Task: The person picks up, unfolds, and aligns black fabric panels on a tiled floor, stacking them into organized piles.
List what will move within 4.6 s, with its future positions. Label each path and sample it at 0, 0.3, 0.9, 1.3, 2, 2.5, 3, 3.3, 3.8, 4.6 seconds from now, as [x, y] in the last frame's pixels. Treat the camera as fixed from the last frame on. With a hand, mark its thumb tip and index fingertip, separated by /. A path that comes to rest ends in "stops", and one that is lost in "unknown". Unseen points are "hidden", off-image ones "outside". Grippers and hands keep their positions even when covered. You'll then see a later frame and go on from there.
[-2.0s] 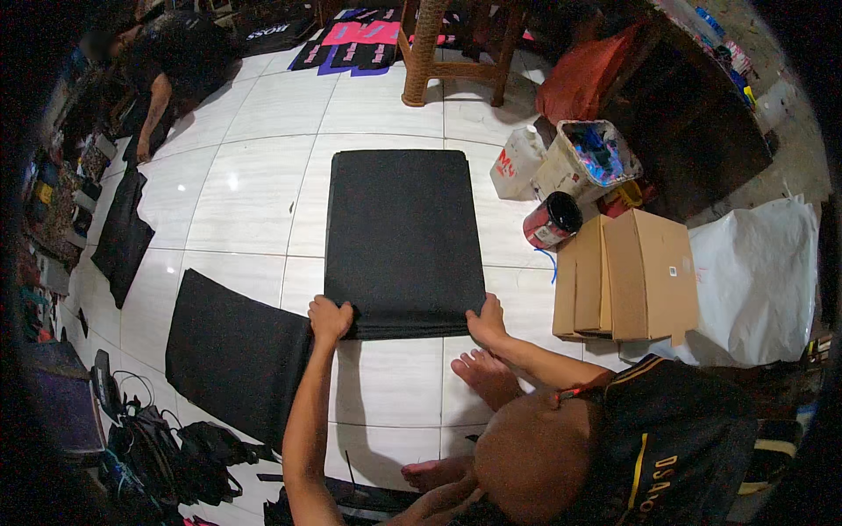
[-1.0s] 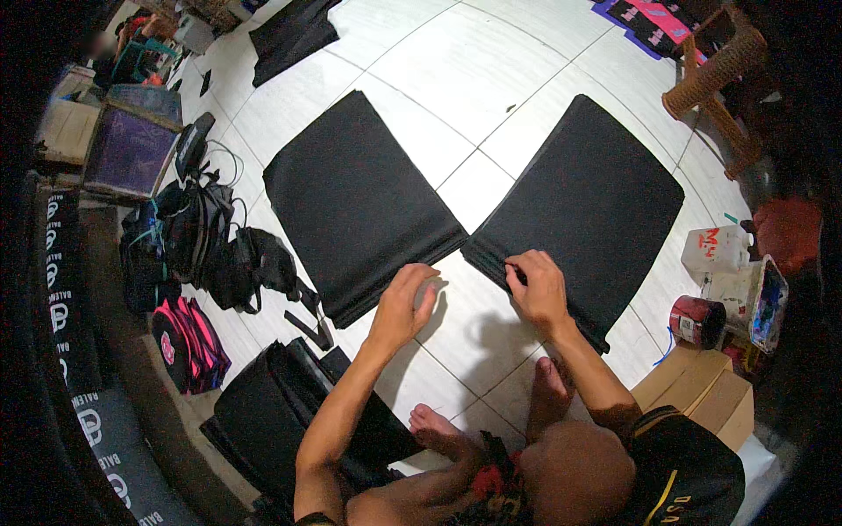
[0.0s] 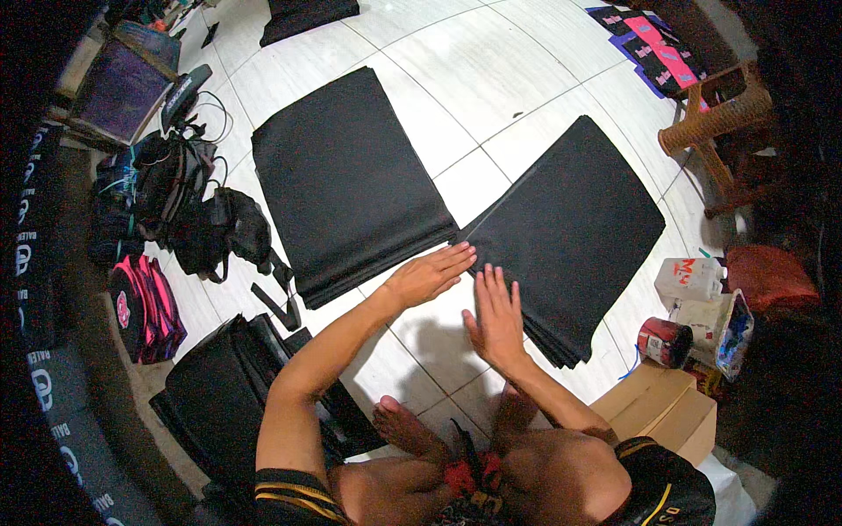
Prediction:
black fabric panel: [221, 401] [221, 401] [221, 401] [221, 401] [216, 442] [202, 443] [284, 323] [107, 312] [303, 282] [278, 427]
left hand: [458, 281]/[473, 258] [454, 281]/[473, 258] [460, 282]/[475, 256] [363, 290]/[353, 285] [200, 385]/[195, 378] [244, 376]/[201, 353] [228, 311]/[177, 295] [303, 281]/[276, 243] [285, 283]/[297, 237] [100, 451]/[110, 397]
right hand: [471, 312]/[482, 274] [466, 330]/[497, 289] [526, 365]/[557, 342] [556, 267]/[569, 248] [343, 330]/[339, 320] [320, 388]/[253, 344] [395, 377]/[331, 271] [202, 517]/[98, 431] [378, 118]/[373, 59] outside/[371, 14]

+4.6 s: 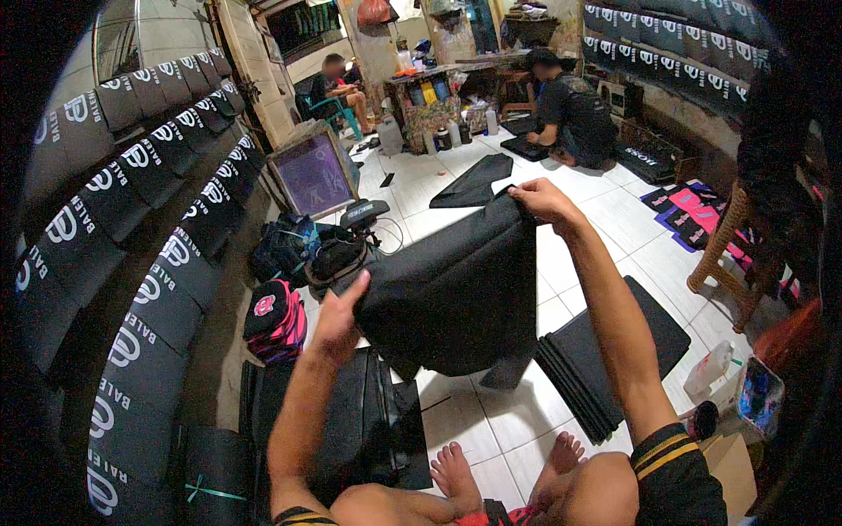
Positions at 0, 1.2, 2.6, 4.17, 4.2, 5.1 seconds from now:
black fabric panel: [454, 296] [409, 325] [429, 376] [483, 375] [495, 371] [524, 358]
left hand: [345, 263]/[374, 260] [349, 181]/[329, 193] [318, 392]/[306, 386] [448, 415]/[446, 400] [446, 419]/[445, 404] [469, 422]/[469, 407]
right hand: [504, 191]/[509, 206] [552, 276]/[549, 270] [535, 342]/[530, 330] [553, 355]/[549, 344] [561, 352]/[558, 341] [597, 297]/[595, 294]

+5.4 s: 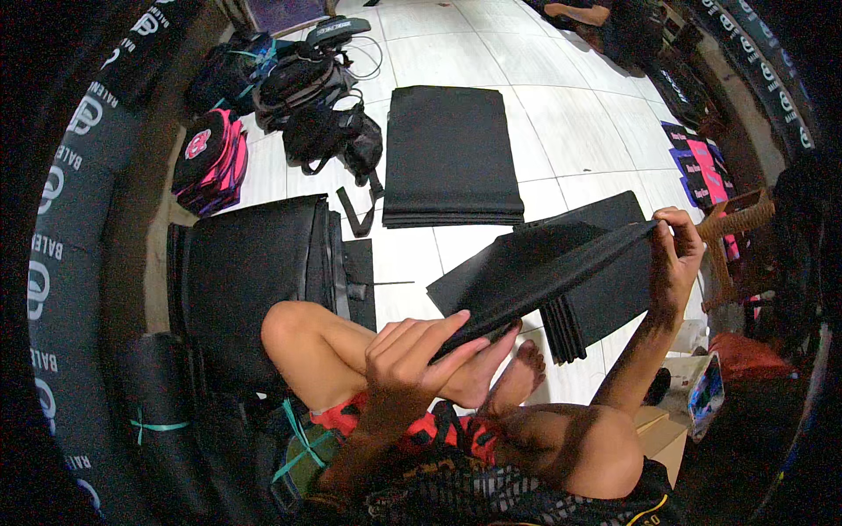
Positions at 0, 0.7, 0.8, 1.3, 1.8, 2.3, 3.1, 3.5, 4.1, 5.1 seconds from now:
black fabric panel: [539, 279] [533, 276] [532, 279] [482, 286] [439, 281] [510, 295] [478, 300] [460, 279] [417, 276] [414, 301]
left hand: [470, 346]/[467, 320] [413, 329]/[420, 309] [404, 332]/[412, 309] [326, 310]/[337, 288] [293, 329]/[291, 320] [496, 244]/[501, 234] [433, 246]/[455, 229] [355, 204]/[380, 183] [164, 271]/[145, 191] [336, 128]/[340, 107]
right hand: [655, 221]/[653, 218] [664, 219]/[661, 216] [666, 217]/[661, 214] [652, 230]/[650, 230] [588, 182]/[587, 178] [526, 258]/[535, 237] [522, 292]/[530, 272] [548, 270]/[555, 254] [555, 231]/[552, 226] [455, 279]/[477, 262]

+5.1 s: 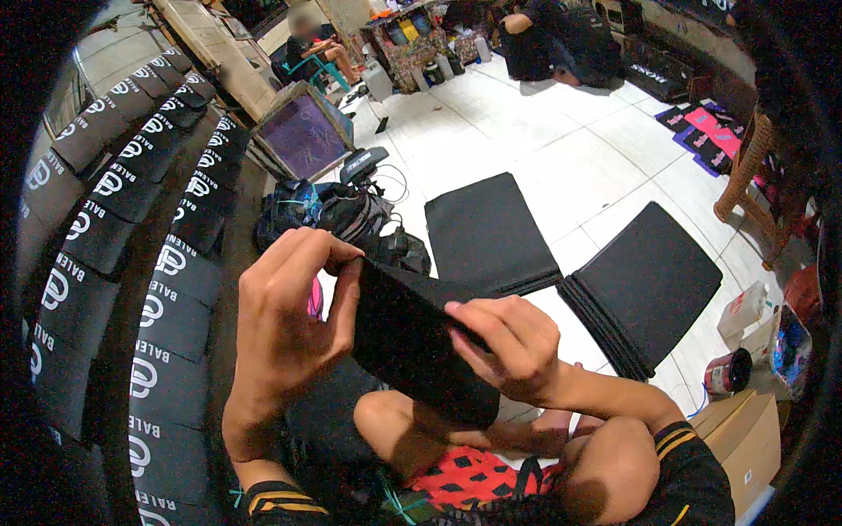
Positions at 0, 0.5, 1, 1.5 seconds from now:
black fabric panel: [414, 342] [429, 327] [434, 315] [602, 240]
left hand: [349, 268]/[345, 261] [322, 279]/[320, 268] [288, 251]/[289, 245] [429, 108]/[430, 103]
right hand: [459, 332]/[455, 315] [565, 284]/[567, 273] [627, 281]/[622, 265] [749, 210]/[752, 203]

